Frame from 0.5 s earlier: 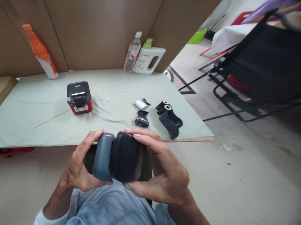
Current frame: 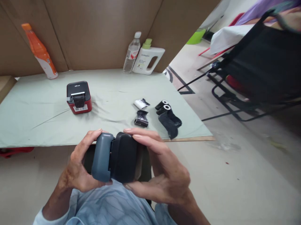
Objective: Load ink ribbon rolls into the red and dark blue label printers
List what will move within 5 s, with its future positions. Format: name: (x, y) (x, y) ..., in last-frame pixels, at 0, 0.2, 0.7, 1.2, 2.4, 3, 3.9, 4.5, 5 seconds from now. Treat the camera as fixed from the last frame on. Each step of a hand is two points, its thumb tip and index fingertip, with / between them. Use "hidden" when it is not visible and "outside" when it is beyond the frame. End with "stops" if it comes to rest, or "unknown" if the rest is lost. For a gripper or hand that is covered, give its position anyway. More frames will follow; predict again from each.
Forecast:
left hand: (114, 187)/(99, 131) (114, 185)/(99, 131) (114, 185)/(100, 131) (113, 183)/(99, 131) (108, 172)/(103, 134) (115, 186)/(102, 134) (116, 205)/(105, 130) (117, 190)/(101, 128) (112, 183)/(96, 128)
right hand: (122, 171)/(131, 137) (121, 172)/(131, 137) (121, 173)/(133, 139) (122, 172)/(133, 139) (124, 174)/(129, 141) (121, 177)/(132, 143) (120, 173)/(128, 136) (121, 172)/(131, 136) (122, 171)/(126, 132)

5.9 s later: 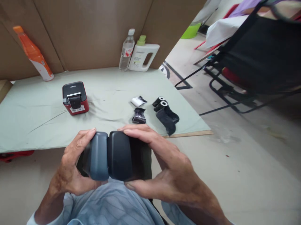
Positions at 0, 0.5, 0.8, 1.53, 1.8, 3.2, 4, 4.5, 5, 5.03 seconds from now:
dark blue label printer with black lid: (111, 156) (109, 159) (111, 161) (112, 160) (111, 161) (110, 171) (108, 168) (108, 170) (115, 173) (115, 173)
left hand: (107, 179)/(95, 129) (112, 183)/(90, 133) (111, 183)/(93, 134) (105, 174)/(98, 134) (107, 176)/(95, 135) (105, 180)/(96, 144) (109, 178)/(94, 148) (108, 179)/(97, 150) (112, 182)/(101, 144) (112, 182)/(102, 143)
right hand: (126, 170)/(121, 134) (123, 174)/(121, 135) (126, 175)/(122, 138) (129, 171)/(122, 140) (127, 174)/(123, 141) (129, 192)/(121, 176) (135, 193)/(121, 191) (136, 194)/(126, 191) (126, 188)/(128, 165) (125, 188)/(128, 164)

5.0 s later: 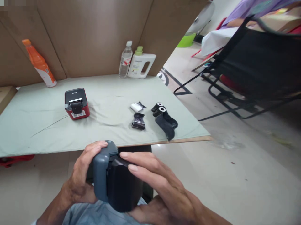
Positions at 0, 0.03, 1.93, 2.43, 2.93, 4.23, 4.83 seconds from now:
dark blue label printer with black lid: (115, 178) (115, 178) (113, 177) (119, 181) (120, 182) (119, 174) (119, 179)
left hand: (112, 187)/(102, 148) (112, 187)/(102, 148) (107, 184)/(101, 162) (116, 199)/(104, 152) (119, 205)/(107, 147) (125, 205)/(105, 141) (121, 194)/(108, 148)

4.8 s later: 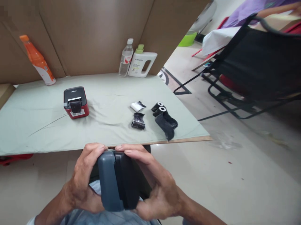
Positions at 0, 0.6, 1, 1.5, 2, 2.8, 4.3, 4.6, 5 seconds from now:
dark blue label printer with black lid: (118, 180) (114, 177) (115, 165) (123, 146) (128, 134) (121, 129) (120, 124) (120, 126) (120, 128)
left hand: (119, 195)/(107, 148) (117, 191)/(104, 148) (117, 181)/(108, 142) (127, 160)/(117, 129) (130, 142)/(124, 119) (117, 141)/(113, 113) (104, 104)/(105, 106) (103, 104)/(104, 107) (108, 103)/(110, 104)
right hand: (126, 195)/(124, 155) (125, 191)/(120, 153) (123, 183)/(121, 145) (125, 165)/(129, 131) (131, 149)/(133, 125) (122, 143)/(124, 115) (121, 140)/(123, 115) (120, 138)/(124, 113) (124, 140)/(124, 113)

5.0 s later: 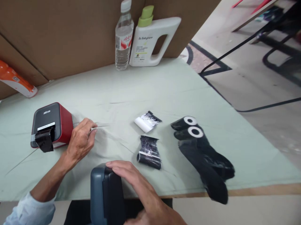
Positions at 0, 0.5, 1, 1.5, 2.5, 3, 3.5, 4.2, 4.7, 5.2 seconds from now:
dark blue label printer with black lid: (107, 196) (100, 202) (106, 192) (98, 180) (94, 180) (83, 190) (74, 185) (70, 173) (74, 166) (77, 164)
left hand: (95, 129)/(99, 129) (80, 169)/(92, 163) (109, 220)/(97, 164) (98, 204)/(91, 158) (90, 198)/(92, 182) (86, 196)/(77, 179) (68, 180)/(67, 170) (59, 165)/(59, 159) (63, 160)/(62, 152) (65, 156)/(64, 148)
right hand: (118, 211)/(111, 169) (113, 216)/(105, 173) (107, 214)/(109, 166) (102, 199)/(105, 159) (95, 207)/(103, 160) (87, 224)/(92, 175) (93, 140)/(88, 141) (99, 122)/(97, 123) (99, 122)/(96, 123) (96, 124)/(93, 121)

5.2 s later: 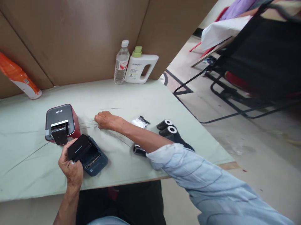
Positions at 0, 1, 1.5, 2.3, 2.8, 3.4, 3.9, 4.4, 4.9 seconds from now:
right hand: (100, 124)/(97, 122) (102, 124)/(101, 124) (102, 125)/(102, 127) (102, 125)/(100, 126) (105, 125)/(104, 128) (101, 125)/(101, 127) (102, 125)/(101, 127) (102, 127)/(102, 127) (107, 128)/(107, 132)

